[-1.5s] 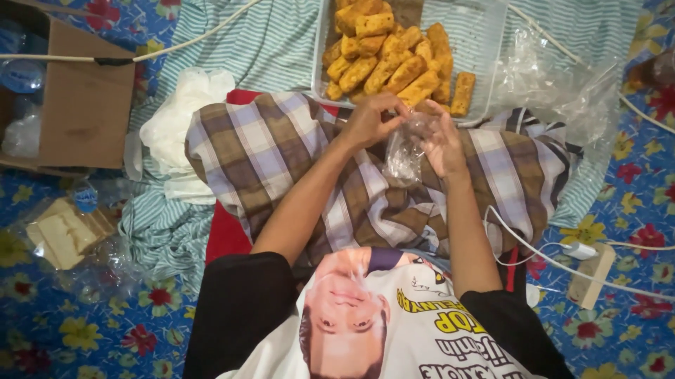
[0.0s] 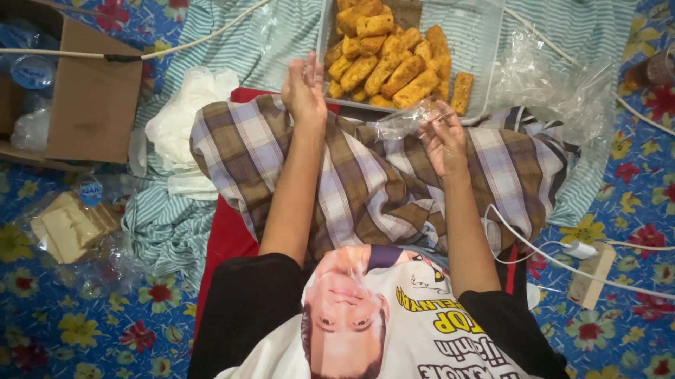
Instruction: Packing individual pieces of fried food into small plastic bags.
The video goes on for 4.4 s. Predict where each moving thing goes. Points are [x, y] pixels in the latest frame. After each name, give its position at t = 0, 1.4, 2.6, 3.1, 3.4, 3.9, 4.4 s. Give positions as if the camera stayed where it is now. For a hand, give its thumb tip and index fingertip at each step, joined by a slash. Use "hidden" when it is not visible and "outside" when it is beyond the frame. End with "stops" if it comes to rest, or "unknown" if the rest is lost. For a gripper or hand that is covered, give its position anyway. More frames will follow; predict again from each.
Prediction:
small clear plastic bag: [406, 122] [410, 107] [404, 143] [402, 147] stops
left hand: [294, 63]/[298, 64] [379, 101]/[395, 94] [400, 121]/[398, 101] [409, 129]/[407, 111] [410, 130]/[408, 110] [397, 121]/[401, 103] [396, 122]/[399, 104]
right hand: [435, 124]/[439, 101] [432, 123]/[440, 104] [433, 122]/[424, 112] [414, 130]/[414, 119] [414, 131]/[418, 119] [421, 127]/[431, 118] [422, 125]/[426, 123]

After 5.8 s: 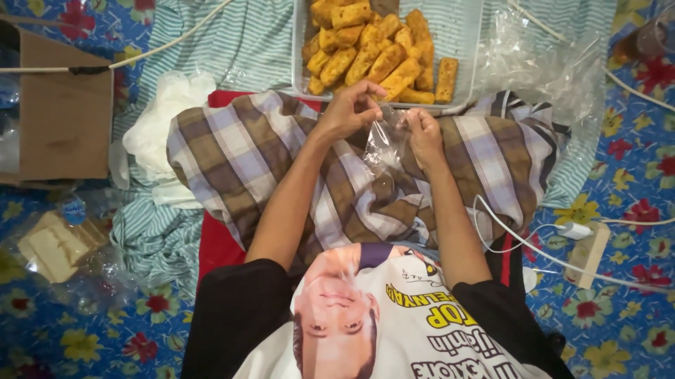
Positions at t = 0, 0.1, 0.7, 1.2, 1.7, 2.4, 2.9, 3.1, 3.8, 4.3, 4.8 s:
small clear plastic bag: [386, 141] [387, 140] [387, 137] [384, 141] [398, 68] [400, 93] [404, 90] [405, 93] [401, 91] stops
white oval paper liner: hidden hidden hidden hidden hidden hidden hidden hidden hidden [156, 84] [227, 7]
left hand: [379, 115]/[384, 93] [378, 115]/[383, 93] [379, 104]/[378, 102] [384, 101]/[381, 100] [382, 88]/[379, 79] [380, 105]/[378, 85] [158, 62]/[153, 57] [152, 91]/[148, 89] [169, 99]/[161, 86] [132, 80]/[133, 78] [195, 17]/[192, 5]
right hand: [409, 110]/[405, 117] [413, 109]/[409, 116] [416, 108]/[411, 113] [424, 105]/[418, 108] [451, 101]/[431, 94] [439, 102]/[430, 83] [442, 105]/[429, 88] [442, 105]/[431, 88] [440, 104]/[429, 89] [436, 104]/[427, 87] [418, 108]/[425, 90]

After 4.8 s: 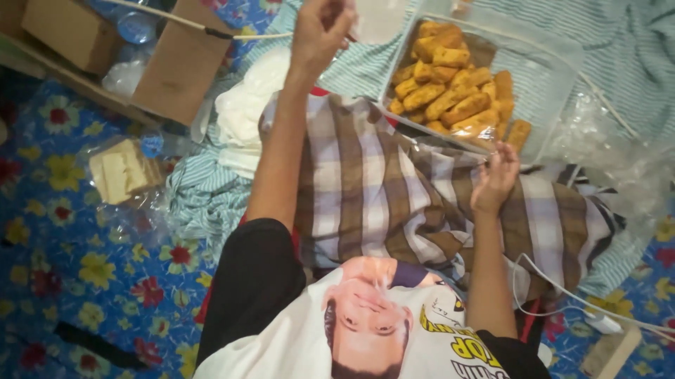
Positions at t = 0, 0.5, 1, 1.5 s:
white oval paper liner: [378, 18] [503, 100] [517, 149] [507, 162]
left hand: [349, 17]/[351, 7] [470, 105]/[471, 89] [477, 148]/[483, 137] [462, 151]/[467, 125]
right hand: [496, 158]/[507, 145] [481, 155]/[504, 135] [545, 145]/[538, 129] [532, 159]/[527, 139]

